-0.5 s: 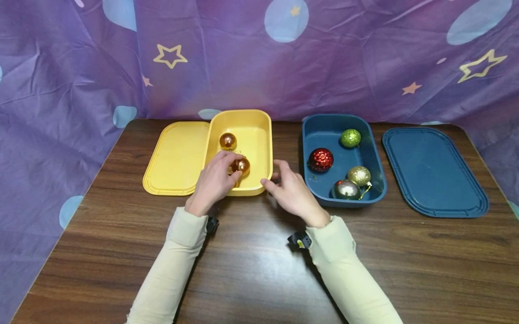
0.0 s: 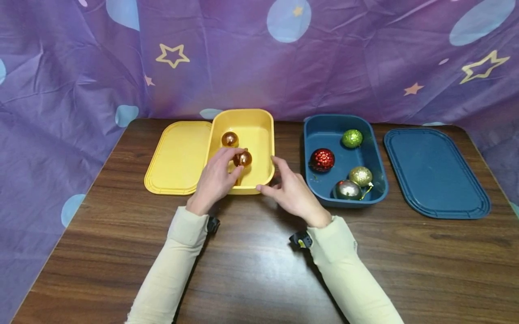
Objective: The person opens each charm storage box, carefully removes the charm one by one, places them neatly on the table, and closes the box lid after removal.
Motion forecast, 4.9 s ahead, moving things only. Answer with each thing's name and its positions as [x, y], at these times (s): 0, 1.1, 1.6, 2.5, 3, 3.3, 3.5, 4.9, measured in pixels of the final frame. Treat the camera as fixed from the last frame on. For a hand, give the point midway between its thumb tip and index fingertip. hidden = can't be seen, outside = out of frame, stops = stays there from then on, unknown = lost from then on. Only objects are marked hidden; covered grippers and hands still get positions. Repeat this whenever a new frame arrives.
shiny copper ball ornament: [242, 159] [231, 147] [224, 144] [261, 165] stops
shiny copper ball ornament: hidden [230, 180] [230, 180] [230, 177] [228, 176] [227, 170] [226, 166] [195, 184]
left hand: [251, 159] [238, 146] [233, 145] [244, 170] [240, 174] [240, 170] [240, 165] [202, 185]

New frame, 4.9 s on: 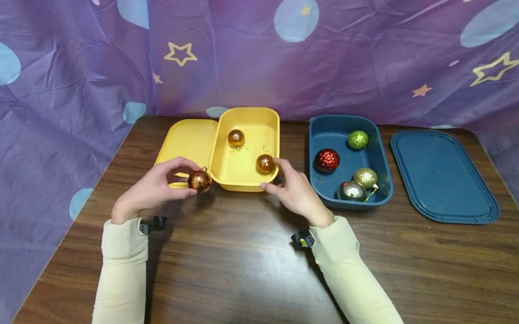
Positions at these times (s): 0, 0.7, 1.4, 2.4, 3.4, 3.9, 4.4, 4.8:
shiny copper ball ornament: [200, 181] [196, 207] [207, 205] [209, 202] [206, 201] [203, 195] stops
left hand: [207, 182] [204, 206] [214, 204] [218, 201] [213, 195] [207, 189] [212, 160] [235, 137]

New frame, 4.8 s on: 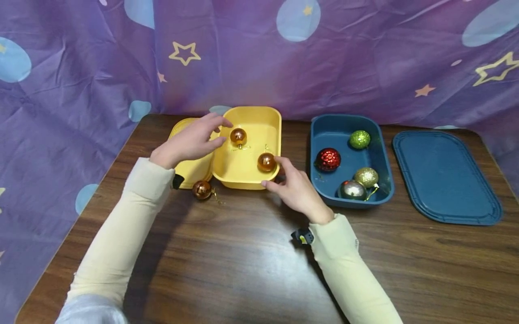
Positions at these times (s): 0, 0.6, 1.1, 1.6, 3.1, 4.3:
shiny copper ball ornament: [238, 137] [239, 137] [240, 138] [238, 142] [229, 147] [222, 169]
left hand: [237, 135] [250, 138] [248, 142] [249, 146] [241, 148] [233, 170]

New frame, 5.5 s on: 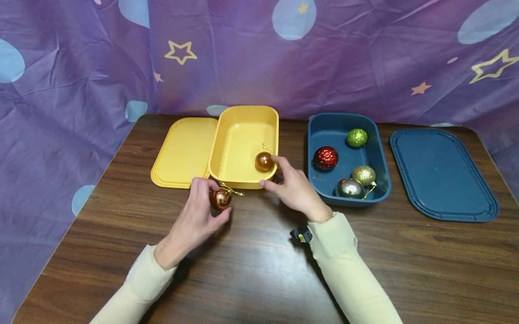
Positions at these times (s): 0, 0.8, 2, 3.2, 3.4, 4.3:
shiny copper ball ornament: [221, 199] [227, 204] [233, 197] stops
left hand: [231, 199] [238, 204] [245, 196] [244, 196] [241, 197] [252, 170]

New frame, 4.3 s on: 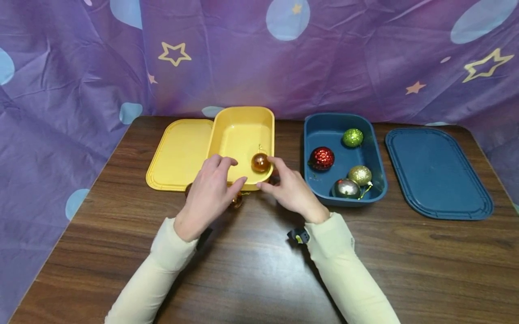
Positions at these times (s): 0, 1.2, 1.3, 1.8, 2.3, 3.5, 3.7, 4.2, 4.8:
shiny copper ball ornament: [260, 163] [261, 163] [261, 163] [258, 166] [259, 166] [257, 164] [255, 163] [249, 158] [240, 161]
left hand: [248, 172] [269, 158] [270, 159] [270, 165] [268, 164] [266, 164] [265, 163] [258, 159] [248, 160]

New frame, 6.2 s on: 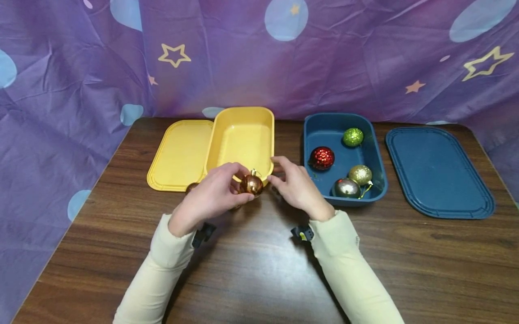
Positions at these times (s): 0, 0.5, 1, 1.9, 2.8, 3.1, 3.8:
shiny copper ball ornament: [251, 185] [256, 200] [260, 209] [262, 214] [270, 209] stops
left hand: [259, 187] [265, 201] [269, 210] [268, 215] [270, 204] [267, 196] [284, 171]
right hand: [276, 167] [276, 167] [275, 167] [275, 167] [276, 166] [282, 163] [342, 132]

